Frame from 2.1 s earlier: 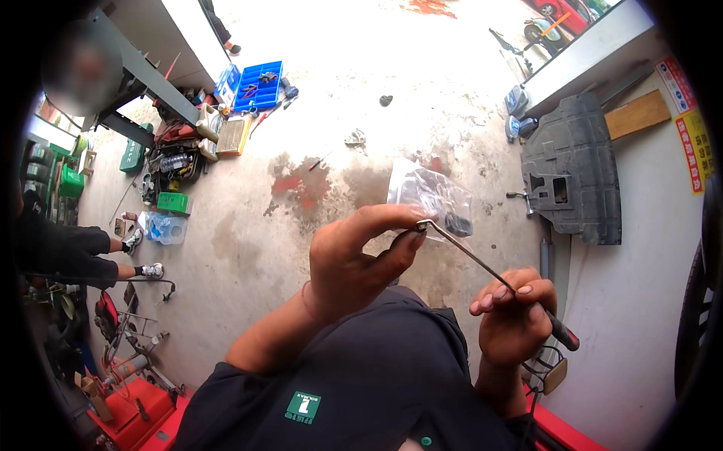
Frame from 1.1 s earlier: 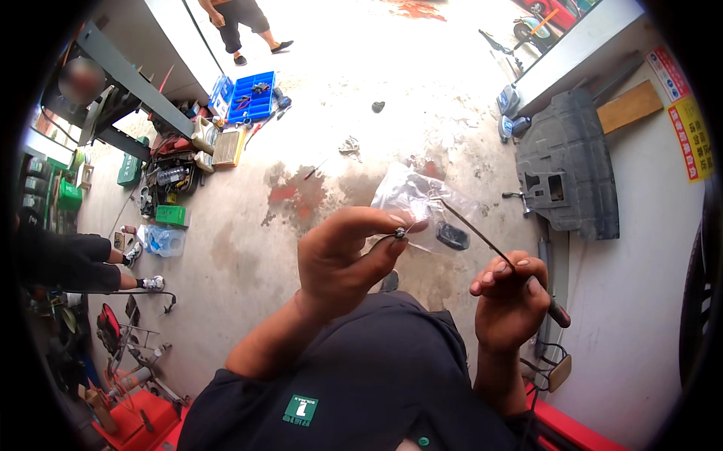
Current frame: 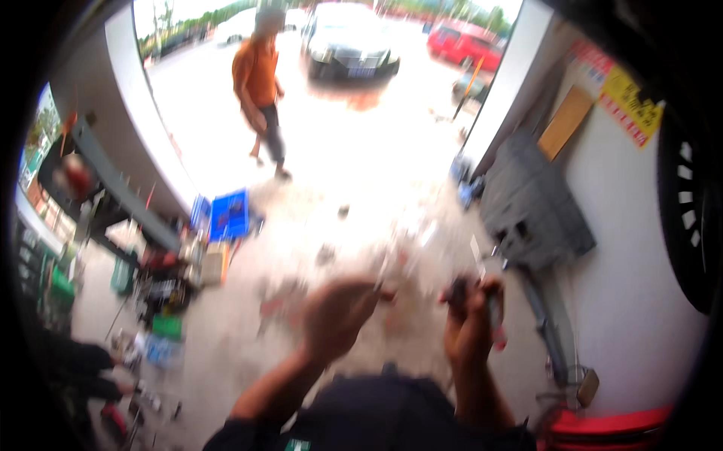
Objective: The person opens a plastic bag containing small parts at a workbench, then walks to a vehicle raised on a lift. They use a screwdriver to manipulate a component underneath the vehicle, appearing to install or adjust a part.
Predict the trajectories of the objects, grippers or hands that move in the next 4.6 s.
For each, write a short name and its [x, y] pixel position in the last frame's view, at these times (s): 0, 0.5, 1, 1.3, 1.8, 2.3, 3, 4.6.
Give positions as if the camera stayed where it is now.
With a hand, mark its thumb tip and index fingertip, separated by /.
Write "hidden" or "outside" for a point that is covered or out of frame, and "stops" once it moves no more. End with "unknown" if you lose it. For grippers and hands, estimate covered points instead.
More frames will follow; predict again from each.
hook pick with red and black handle: [486, 284] [531, 245] [533, 174] [534, 170] [534, 163] [542, 199] [553, 200] [517, 135]
clear plastic bag with small parts: [427, 257] [486, 221] [503, 161] [499, 146] [501, 144] [515, 178] [522, 182] [488, 121]
small dark metal plug: [377, 288] hidden hidden hidden hidden hidden hidden [471, 127]
left hand: [374, 300]/[375, 287] [404, 189]/[404, 183] [472, 42]/[477, 35] [457, 10]/outside outside [505, 49]/[512, 45] [513, 70]/[515, 63] [465, 128]/[470, 127]
right hand: [470, 290]/[480, 284] [514, 256]/[517, 252] [520, 188]/[524, 194] [515, 183]/[519, 184] [507, 165]/[515, 171] [530, 199]/[531, 207] [540, 202]/[546, 208] [503, 138]/[511, 136]

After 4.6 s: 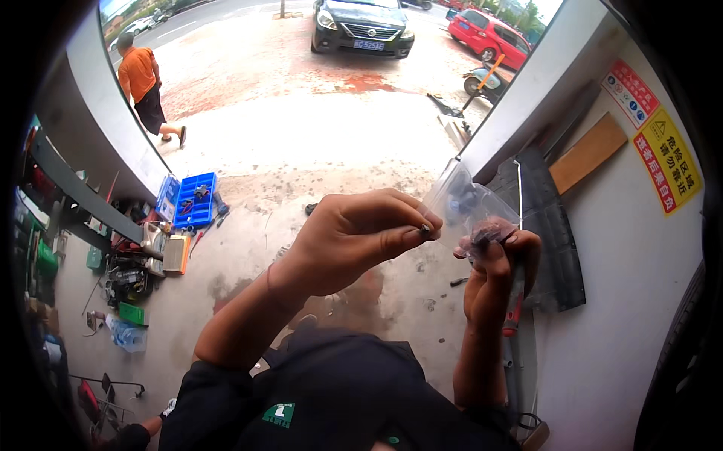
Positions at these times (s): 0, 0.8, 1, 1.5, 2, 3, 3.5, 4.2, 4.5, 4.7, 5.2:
hook pick with red and black handle: [521, 242] [636, 191] [704, 217] hidden hidden hidden hidden hidden hidden hidden hidden
clear plastic bag with small parts: [471, 212] [398, 117] [370, 95] [347, 133] [353, 144] [607, 4] hidden hidden hidden hidden hidden
small dark metal plug: [425, 231] [380, 141] [354, 120] [333, 149] [340, 158] [592, 1] hidden hidden hidden hidden hidden
left hand: [410, 234]/[423, 229] [366, 132]/[377, 127] [343, 111]/[353, 113] [320, 141]/[329, 139] [329, 149]/[338, 147] outside unknown
right hand: [491, 244]/[509, 239] [601, 236]/[614, 192] unknown

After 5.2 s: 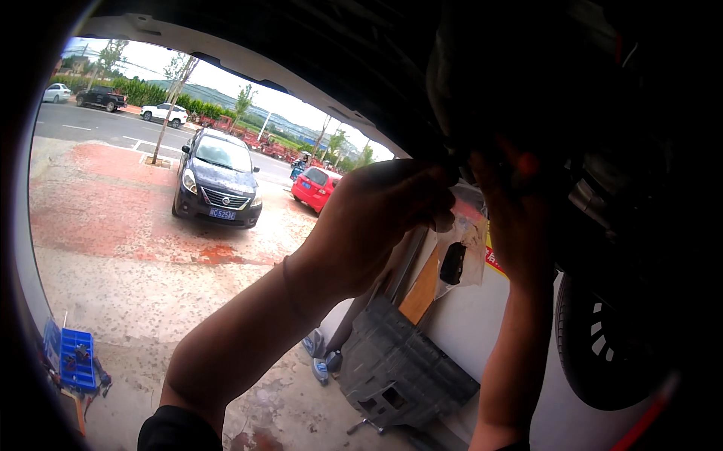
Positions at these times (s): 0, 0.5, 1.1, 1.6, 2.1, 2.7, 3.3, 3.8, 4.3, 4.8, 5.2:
hook pick with red and black handle: [517, 161] [513, 160] [516, 161] [524, 153] [524, 295] [516, 345] [466, 365] [451, 360] outside [440, 431] [479, 391]
clear plastic bag with small parts: [461, 245] [470, 235] [472, 240] [451, 246] [446, 263] [400, 312] [376, 321] [385, 354] [401, 357] [388, 355] [427, 329]
small dark metal plug: hidden hidden hidden hidden [452, 226] [390, 274] [376, 294] [404, 325] [408, 337] [398, 330] [447, 291]
left hand: [440, 179]/[448, 183] [448, 189]/[448, 182] [446, 179]/[451, 189] [438, 205]/[443, 195] [442, 235]/[442, 227] [382, 278]/[392, 276] [365, 291]/[381, 294] [381, 329]/[401, 326] [396, 343]/[407, 337] [384, 328]/[399, 331] [433, 291]/[452, 295]
right hand: [473, 164]/[478, 124] [471, 165]/[475, 127] [474, 168]/[477, 130] [483, 159]/[479, 133] [494, 253]/[501, 259] [547, 359]/[526, 350] [497, 369]/[469, 360] [472, 396]/[452, 376] [466, 447]/[476, 448] [432, 426]/[461, 421] [457, 381]/[492, 390]

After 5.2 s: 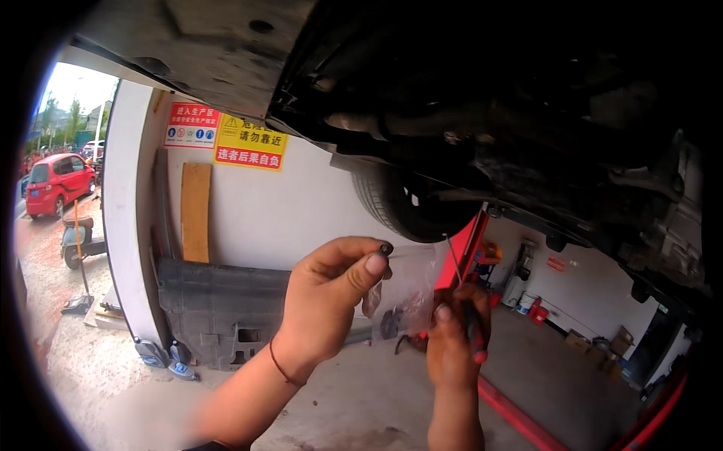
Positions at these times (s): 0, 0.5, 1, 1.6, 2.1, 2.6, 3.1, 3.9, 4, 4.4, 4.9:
hook pick with red and black handle: [467, 299] [554, 271] [550, 230] [554, 160] [561, 159] [567, 162] [568, 166] stops
clear plastic bag with small parts: [404, 293] [375, 307] [432, 281] [475, 244] [475, 250] [481, 252] [483, 248] [488, 255] stops
small dark metal plug: [386, 248] [356, 266] [426, 227] [477, 161] [480, 154] [482, 154] [480, 157] stops
left hand: [381, 258]/[384, 247] [351, 275]/[349, 264] [415, 236]/[415, 231] [469, 171]/[466, 164] [473, 166]/[478, 161] [476, 167]/[480, 164] [473, 167]/[472, 165] [474, 166]/[488, 172] [477, 166]/[489, 170] [470, 164]/[486, 165] [472, 164]/[493, 172]
right hand: [452, 305]/[465, 291] [568, 276]/[569, 271] [528, 209]/[532, 192] [498, 144]/[506, 101] [493, 143]/[507, 95] [496, 144]/[512, 97] [499, 146]/[513, 99] stops

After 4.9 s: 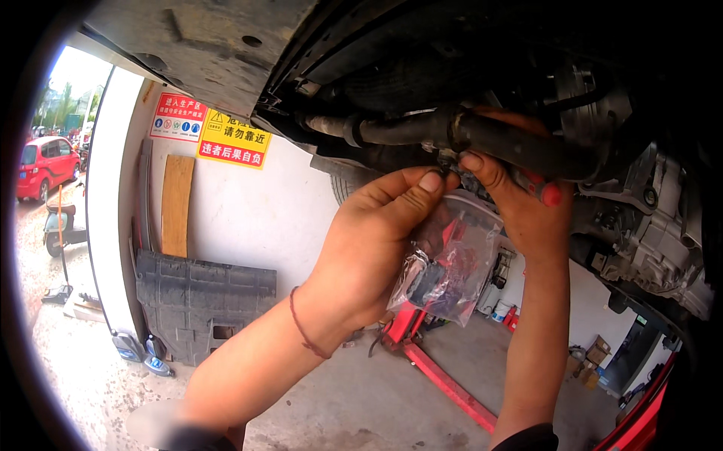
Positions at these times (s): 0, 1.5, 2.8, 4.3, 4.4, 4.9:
clear plastic bag with small parts: [447, 260] [442, 260] [435, 259] [423, 252] stops

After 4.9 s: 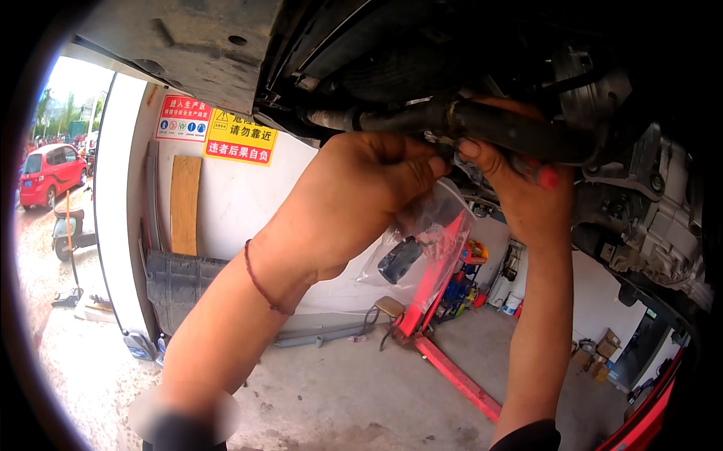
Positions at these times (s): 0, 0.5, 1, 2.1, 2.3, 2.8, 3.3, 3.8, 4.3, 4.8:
hook pick with red and black handle: [528, 167] [527, 169] [529, 164] [479, 341] [506, 340] [455, 392] [449, 390] [477, 358] [464, 348] [436, 353]
clear plastic bag with small parts: [418, 244] [423, 246] [427, 245] [375, 326] [372, 327] [349, 317] [356, 331] [368, 316] [379, 325] [378, 332]
small dark metal plug: [446, 157] [443, 155] [444, 150] [386, 293] [380, 292] [333, 270] [341, 282] [361, 277] [381, 282] [377, 277]
left hand: [443, 164]/[444, 171] [436, 164]/[443, 169] [435, 160]/[444, 164] [375, 305]/[373, 293] [372, 306]/[368, 295] [333, 277]/[332, 273] [340, 288]/[340, 286] [357, 288]/[354, 280] [378, 298]/[372, 285] [373, 290]/[370, 284]
right hand: [462, 146]/[476, 107] [463, 147]/[477, 107] [462, 143]/[475, 106] [477, 356]/[488, 342] [494, 390]/[512, 367] [484, 424]/[493, 416] [469, 414]/[481, 410] [501, 396]/[507, 391] [493, 385]/[502, 377] [465, 419]/[449, 420]

